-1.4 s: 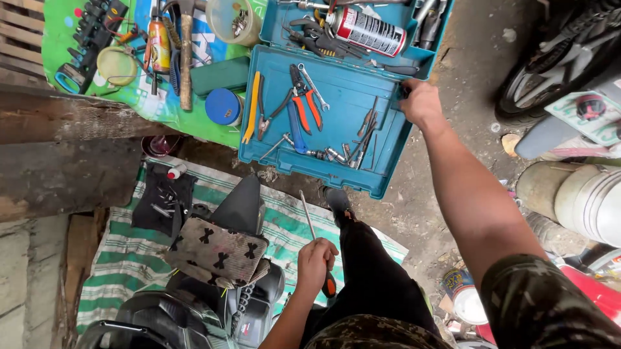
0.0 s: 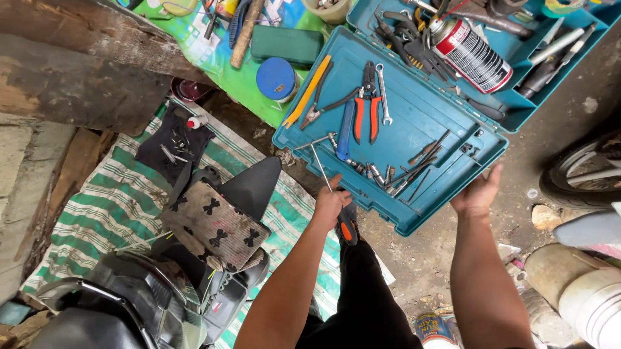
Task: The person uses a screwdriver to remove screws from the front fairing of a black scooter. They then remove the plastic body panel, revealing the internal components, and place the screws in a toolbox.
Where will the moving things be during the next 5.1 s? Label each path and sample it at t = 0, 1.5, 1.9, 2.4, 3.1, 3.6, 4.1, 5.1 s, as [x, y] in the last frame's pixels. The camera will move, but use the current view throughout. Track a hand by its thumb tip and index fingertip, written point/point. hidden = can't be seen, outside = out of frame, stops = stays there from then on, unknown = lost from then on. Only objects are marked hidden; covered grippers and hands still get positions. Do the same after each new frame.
teal plastic toolbox: [427, 97] [431, 95] [414, 109] stops
orange and black screwdriver: [334, 197] [334, 195] [356, 214] [421, 122] [406, 93] stops
L-shaped metal hex key: hidden hidden hidden hidden hidden hidden [410, 180] [390, 159]
left hand: [346, 203]/[340, 175] [344, 196]/[338, 168] [370, 221]/[369, 193] [334, 240]/[324, 234] [317, 191]/[346, 193] [307, 225]/[314, 223] [284, 282]/[291, 277] [355, 258]/[342, 234]
right hand: [501, 164]/[466, 149] [516, 186]/[480, 169] [412, 236]/[411, 207] [432, 147]/[436, 131] [347, 187]/[362, 160] [402, 187]/[403, 188] [412, 161]/[411, 163] [381, 170]/[387, 167]

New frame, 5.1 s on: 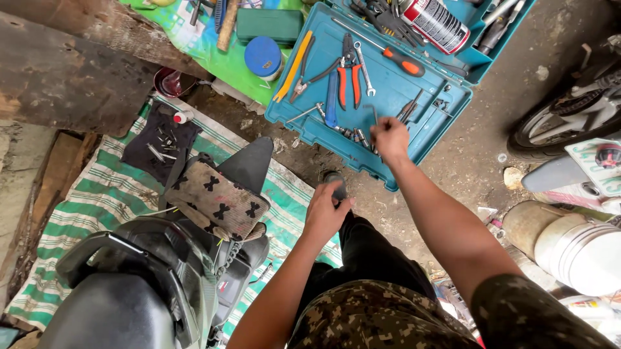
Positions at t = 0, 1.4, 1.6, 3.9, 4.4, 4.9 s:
L-shaped metal hex key: [376, 116] outside outside outside outside outside
left hand: [354, 201]/[340, 183] outside outside unknown
right hand: [369, 127]/[373, 124] outside outside outside outside outside

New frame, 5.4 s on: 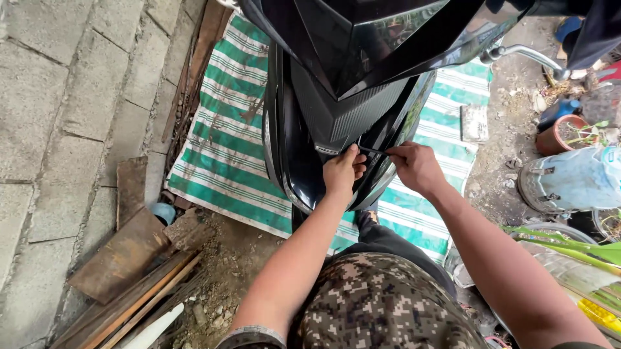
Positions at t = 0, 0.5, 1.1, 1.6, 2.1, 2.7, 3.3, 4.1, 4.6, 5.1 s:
L-shaped metal hex key: [375, 151] [375, 153] [382, 155] [374, 152] [364, 156] hidden hidden [342, 217] [272, 195] [271, 142]
left hand: [358, 146]/[361, 152] [357, 147]/[360, 152] [354, 147]/[356, 153] [354, 146]/[357, 152] [357, 152]/[361, 157] [355, 147]/[359, 151] [355, 156]/[359, 158] [340, 212]/[337, 210] [275, 197]/[273, 189] [259, 142]/[254, 139]
right hand: [392, 158]/[386, 153] [392, 155]/[385, 152] [397, 160]/[397, 160] [390, 148]/[384, 147] [389, 136]/[393, 166] [365, 129]/[368, 158] [354, 147]/[350, 146] [357, 222]/[350, 221] [284, 208]/[285, 208] [290, 164]/[301, 160]

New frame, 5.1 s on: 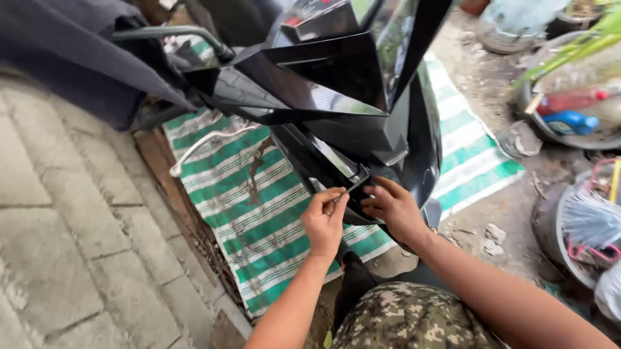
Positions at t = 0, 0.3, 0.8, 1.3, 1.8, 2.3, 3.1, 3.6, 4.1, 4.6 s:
L-shaped metal hex key: [355, 185] [351, 178] [348, 180] [360, 174] [348, 169] hidden hidden hidden hidden hidden
left hand: [346, 194]/[340, 196] [349, 188]/[342, 191] [344, 188]/[338, 191] [366, 172]/[358, 175] [357, 168]/[351, 169] [355, 164]/[351, 166] [347, 170]/[349, 180] [350, 168]/[347, 179] [357, 174]/[342, 186] [361, 211]/[349, 223]
right hand: [376, 187]/[376, 176] [368, 162]/[368, 162] [365, 164]/[366, 165] [368, 161]/[369, 164] [365, 162]/[365, 162] [364, 163]/[363, 167] [360, 175]/[352, 172] [364, 166]/[355, 167] [361, 164]/[357, 170] [373, 194]/[377, 197]

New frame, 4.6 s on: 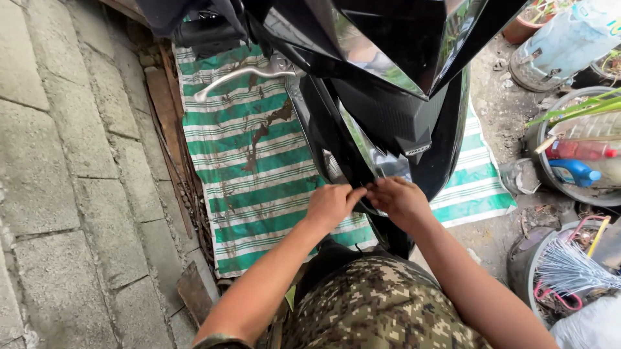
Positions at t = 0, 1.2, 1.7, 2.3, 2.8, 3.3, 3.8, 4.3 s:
left hand: [364, 191]/[348, 201] [383, 160]/[390, 163] [390, 163]/[392, 173] stops
right hand: [379, 180]/[381, 183] [398, 188]/[393, 188] [395, 194]/[396, 182] [402, 187]/[397, 188] [389, 196]/[398, 193] [411, 190]/[397, 198] [390, 195]/[395, 198] [387, 197]/[396, 197]

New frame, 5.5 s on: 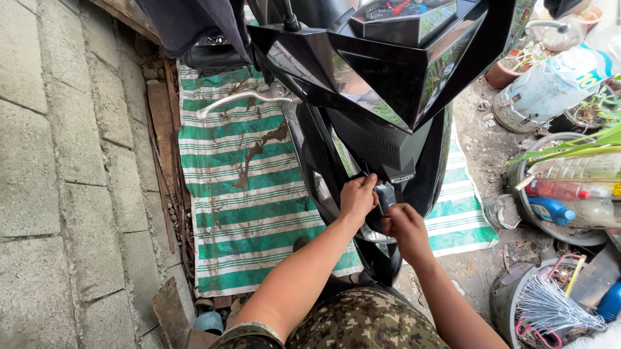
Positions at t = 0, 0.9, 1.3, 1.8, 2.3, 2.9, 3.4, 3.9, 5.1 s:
L-shaped metal hex key: [379, 207] [384, 204] [382, 202] [381, 203] [383, 202] [379, 198] [375, 191] [374, 186] [370, 181]
left hand: [375, 174]/[383, 184] [380, 176]/[386, 188] [378, 175]/[386, 186] [379, 175]/[386, 187] [387, 188]/[380, 194] [384, 185]/[380, 192] [375, 182]/[366, 184] [360, 178]/[356, 158] [363, 178]/[359, 150]
right hand: [388, 209]/[385, 210] [381, 214]/[390, 217] [388, 212]/[379, 215] [390, 207]/[384, 217] [399, 204]/[387, 205] [376, 204]/[377, 206] [373, 204]/[374, 197] [372, 205]/[375, 199] [370, 194]/[372, 192]

